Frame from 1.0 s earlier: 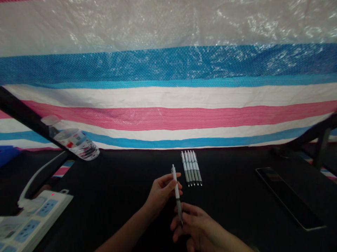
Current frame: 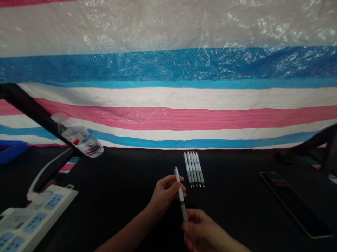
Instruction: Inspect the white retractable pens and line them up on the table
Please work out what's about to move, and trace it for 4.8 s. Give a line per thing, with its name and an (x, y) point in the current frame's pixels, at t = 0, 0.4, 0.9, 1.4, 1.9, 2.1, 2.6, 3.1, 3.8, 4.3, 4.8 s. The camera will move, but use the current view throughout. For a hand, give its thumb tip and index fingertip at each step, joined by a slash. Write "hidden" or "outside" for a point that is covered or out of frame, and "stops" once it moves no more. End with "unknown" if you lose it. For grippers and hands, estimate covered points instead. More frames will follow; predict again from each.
white retractable pen with gray grip: (181, 195) (180, 196) (174, 193) (180, 197) (179, 195) (179, 195) (178, 192) (179, 194) (178, 193) (179, 194) (176, 192)
left hand: (182, 182)/(183, 180) (179, 179)/(179, 178) (169, 167)/(169, 166) (180, 180)/(178, 180) (181, 182)/(180, 183) (180, 182)/(180, 183) (178, 179)/(179, 178) (179, 180)/(180, 178) (179, 180)/(181, 177) (179, 182)/(181, 180) (179, 180)/(173, 163)
right hand: (182, 223)/(181, 223) (182, 229)/(183, 226) (182, 241)/(185, 234) (182, 227)/(184, 225) (183, 215)/(182, 222) (183, 215)/(181, 226) (184, 211)/(183, 220) (184, 208)/(178, 218) (184, 214)/(182, 218) (185, 211)/(182, 218) (184, 206)/(178, 203)

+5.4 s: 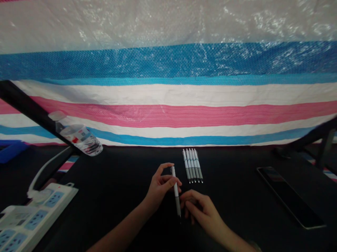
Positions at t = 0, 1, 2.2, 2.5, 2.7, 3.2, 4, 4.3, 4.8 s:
white retractable pen with gray grip: (176, 192) (176, 191) (178, 169) stops
white retractable pen with gray grip: (186, 166) (186, 166) (186, 166) (188, 171) (187, 174) (188, 175) (194, 184) (178, 189) (180, 192)
left hand: (178, 177)/(173, 165) (176, 176)/(171, 164) (183, 161)/(180, 152) (179, 170)/(180, 164) (176, 184)/(182, 178) (179, 188)/(183, 181) (179, 177)/(179, 176) (179, 178)/(181, 177) (180, 182)/(181, 181)
right hand: (183, 201)/(179, 203) (183, 201)/(180, 204) (189, 188)/(182, 181) (188, 189)/(183, 187) (187, 194)/(184, 194) (187, 196)/(186, 197) (201, 203)/(194, 202) (185, 224)/(180, 222) (182, 207)/(178, 227)

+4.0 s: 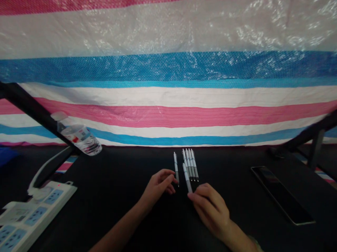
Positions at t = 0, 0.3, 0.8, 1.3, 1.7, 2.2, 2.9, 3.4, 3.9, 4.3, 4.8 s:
white retractable pen with gray grip: (187, 181) (173, 185) (174, 189) (176, 187) (174, 187) (173, 187) (173, 187) (173, 188) (169, 187) (170, 189) (173, 188)
left hand: (175, 176)/(175, 175) (174, 177)/(177, 175) (175, 180)/(177, 180) (177, 179)/(178, 179) (175, 177)/(176, 176) (175, 176)/(177, 174) (175, 175)/(176, 174) (174, 177)/(175, 177) (163, 167)/(164, 165) (167, 171)/(169, 170) (173, 178)/(175, 177)
right hand: (195, 199)/(188, 198) (179, 220)/(175, 218) (177, 204)/(173, 224) (177, 204)/(179, 219) (179, 199)/(172, 206) (177, 209)/(174, 207) (177, 207)/(175, 208) (175, 218)/(179, 215) (174, 228)/(179, 219) (174, 226)/(180, 219) (178, 202)/(178, 212)

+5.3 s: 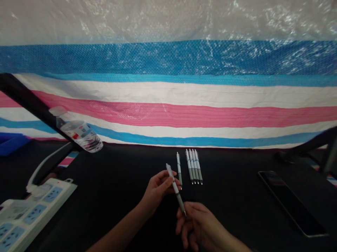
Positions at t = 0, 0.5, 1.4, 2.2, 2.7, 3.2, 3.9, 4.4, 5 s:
white retractable pen with gray grip: (176, 190) (177, 189) (177, 185) (176, 191) (176, 193) (176, 193) (176, 190) (175, 171) (176, 171)
left hand: (175, 178)/(176, 175) (175, 178)/(176, 175) (174, 177)/(175, 173) (178, 180)/(170, 161) (178, 181)/(172, 165) (177, 181)/(171, 165) (176, 177)/(171, 164) (176, 162)/(174, 149) (174, 182)/(175, 169)
right hand: (184, 199)/(179, 212) (182, 206)/(181, 213) (188, 193)/(180, 211) (184, 200)/(176, 210) (183, 200)/(178, 207) (183, 200)/(178, 207) (183, 201)/(179, 207) (183, 201)/(178, 205) (195, 189)/(185, 180)

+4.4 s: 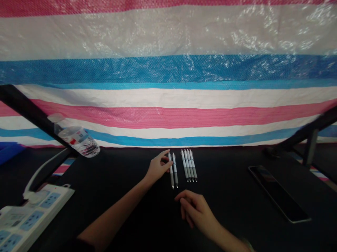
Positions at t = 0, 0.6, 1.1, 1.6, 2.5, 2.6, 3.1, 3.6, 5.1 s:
white retractable pen with gray grip: (184, 166) (184, 165) (184, 174) (196, 182) (179, 198) (179, 198) (176, 197) (174, 197) (178, 193)
left hand: (172, 162)/(170, 151) (170, 181)/(171, 169) (164, 184)/(165, 175) (170, 191)/(168, 173) (168, 194)/(168, 201) (166, 195)/(168, 199) (164, 193)/(165, 198) (162, 194)/(163, 199) (156, 188)/(156, 195)
right hand: (178, 197)/(175, 203) (190, 187)/(181, 179) (186, 194)/(182, 194) (209, 177)/(214, 182) (188, 201)/(186, 203) (187, 200)/(186, 201) (195, 190)/(194, 213) (194, 193)/(192, 206) (204, 193)/(204, 196)

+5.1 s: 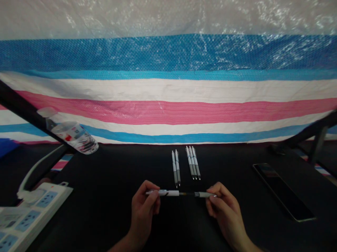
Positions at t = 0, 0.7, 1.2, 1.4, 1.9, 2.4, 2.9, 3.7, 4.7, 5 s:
white retractable pen with gray grip: (182, 193) (177, 201) (174, 196) (173, 198) (175, 198) (173, 195) (172, 197) (171, 196) (171, 169) (172, 169)
left hand: (159, 188)/(158, 194) (167, 196)/(167, 199) (166, 192)/(165, 196) (166, 191)/(164, 197) (167, 191)/(166, 194) (172, 193)/(173, 191) (174, 188)/(169, 171) (172, 184)/(166, 169) (171, 161)/(168, 148) (171, 182)/(169, 165)
right hand: (209, 193)/(208, 196) (198, 199)/(195, 219) (193, 202)/(191, 194) (195, 198)/(191, 208) (193, 202)/(194, 218) (190, 202)/(186, 218) (189, 203)/(182, 204) (187, 205)/(181, 207) (193, 197)/(187, 196) (199, 189)/(185, 178)

